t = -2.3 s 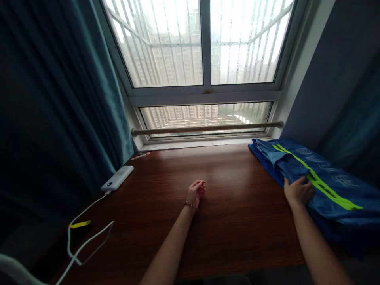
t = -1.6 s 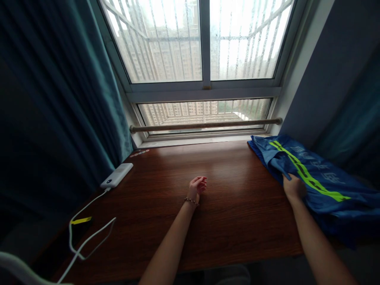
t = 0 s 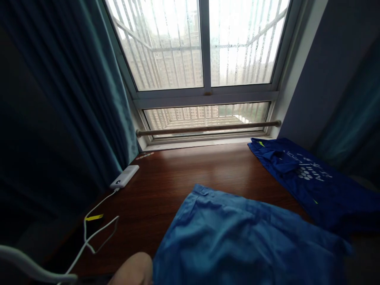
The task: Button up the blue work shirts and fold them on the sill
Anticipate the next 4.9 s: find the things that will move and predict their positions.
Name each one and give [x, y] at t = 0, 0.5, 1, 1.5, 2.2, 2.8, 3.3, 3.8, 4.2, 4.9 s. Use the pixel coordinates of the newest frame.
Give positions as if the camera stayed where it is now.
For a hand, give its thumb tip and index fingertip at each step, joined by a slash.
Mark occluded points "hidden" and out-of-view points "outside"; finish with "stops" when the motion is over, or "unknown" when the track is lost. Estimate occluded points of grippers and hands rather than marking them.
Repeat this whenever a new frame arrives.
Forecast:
light blue work shirt: [243, 241] [221, 215] [220, 213] stops
left hand: [157, 205]/[161, 205] [169, 176]/[163, 171] [210, 185]/[209, 178] [207, 184]/[208, 178] [214, 178]/[217, 172] [212, 174]/[210, 173] [213, 174]/[210, 174] [213, 175]/[210, 174] [213, 175]/[210, 174] [215, 175]/[214, 175]

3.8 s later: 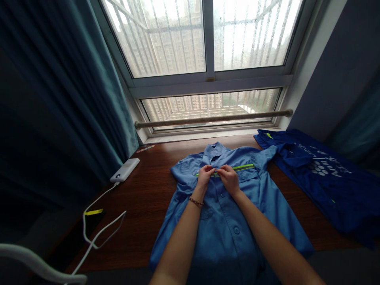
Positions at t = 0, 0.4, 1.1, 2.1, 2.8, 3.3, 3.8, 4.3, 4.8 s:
left hand: [216, 169]/[213, 168] [216, 169]/[213, 169] [219, 170]/[217, 169] [226, 191]/[222, 191] [218, 174]/[217, 176] [221, 171]/[216, 174] [222, 173]/[221, 174] [224, 170]/[220, 173] [221, 172]/[222, 172]
right hand: [219, 172]/[216, 172] [218, 172]/[215, 172] [221, 170]/[222, 170] [230, 165]/[229, 165] [220, 176]/[218, 177] [221, 176]/[220, 176] [222, 175]/[223, 178] [223, 174]/[225, 174] [234, 167]/[235, 170]

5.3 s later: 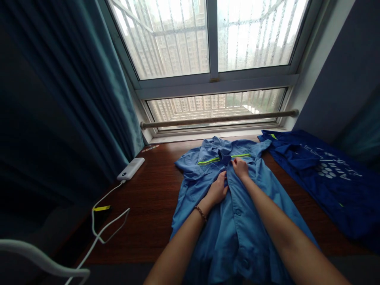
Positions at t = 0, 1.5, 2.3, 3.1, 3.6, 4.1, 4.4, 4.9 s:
left hand: [227, 188]/[227, 172] [226, 173]/[226, 175] [224, 171]/[226, 174] [226, 179]/[227, 176] [223, 182]/[225, 172] [237, 185]/[235, 186] [225, 179]/[222, 183] [222, 175]/[222, 179]
right hand: [233, 160]/[234, 163] [228, 179]/[225, 178] [229, 176]/[229, 172] [231, 175]/[232, 178] [237, 174]/[233, 172] [245, 168]/[246, 168] [238, 170]/[237, 167] [224, 180]/[223, 179]

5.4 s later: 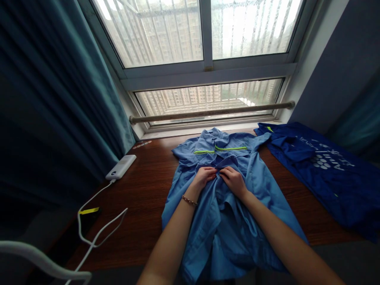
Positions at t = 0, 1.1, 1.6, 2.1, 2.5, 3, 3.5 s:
left hand: [218, 171]/[216, 170] [218, 171]/[221, 168] [220, 174]/[222, 171] [199, 168]/[203, 161] [224, 176]/[219, 179] [221, 174]/[220, 175] [221, 173]/[219, 174]
right hand: [222, 174]/[219, 172] [224, 172]/[224, 172] [228, 171]/[230, 176] [239, 163]/[241, 165] [236, 164]/[243, 157] [220, 180]/[219, 180] [221, 178]/[218, 180]

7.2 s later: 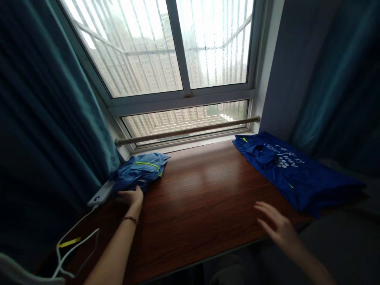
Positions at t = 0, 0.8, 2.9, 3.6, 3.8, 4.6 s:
dark blue work shirt: [291, 171] [256, 189] [219, 222] [217, 212] [216, 213] [216, 215]
right hand: [262, 219]/[256, 207] [254, 213]/[247, 208] [261, 167]/[263, 160] [216, 174]/[211, 166] [216, 172]/[213, 166] [208, 182]/[206, 183]

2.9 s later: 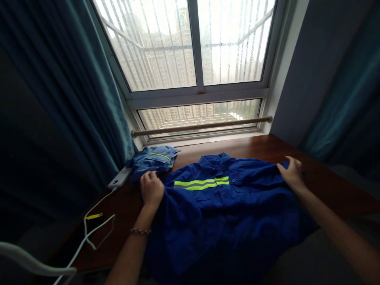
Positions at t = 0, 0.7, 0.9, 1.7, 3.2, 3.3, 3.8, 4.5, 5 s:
dark blue work shirt: [226, 212] [223, 202] [222, 203] [222, 206] [224, 207] [223, 206] [225, 208] [220, 202] [220, 202]
left hand: [160, 178]/[159, 173] [221, 174]/[220, 174] [223, 176]/[222, 176] [216, 170]/[216, 171] [209, 172]/[210, 170] [215, 172]/[214, 173] [221, 179]/[221, 181] [216, 170]/[213, 175] [216, 170]/[210, 173]
right hand: [271, 165]/[274, 158] [224, 169]/[219, 161] [224, 167]/[222, 161] [217, 176]/[215, 176] [224, 165]/[222, 166] [223, 166]/[221, 168] [223, 172]/[221, 171] [217, 175]/[215, 174] [216, 174]/[214, 174]

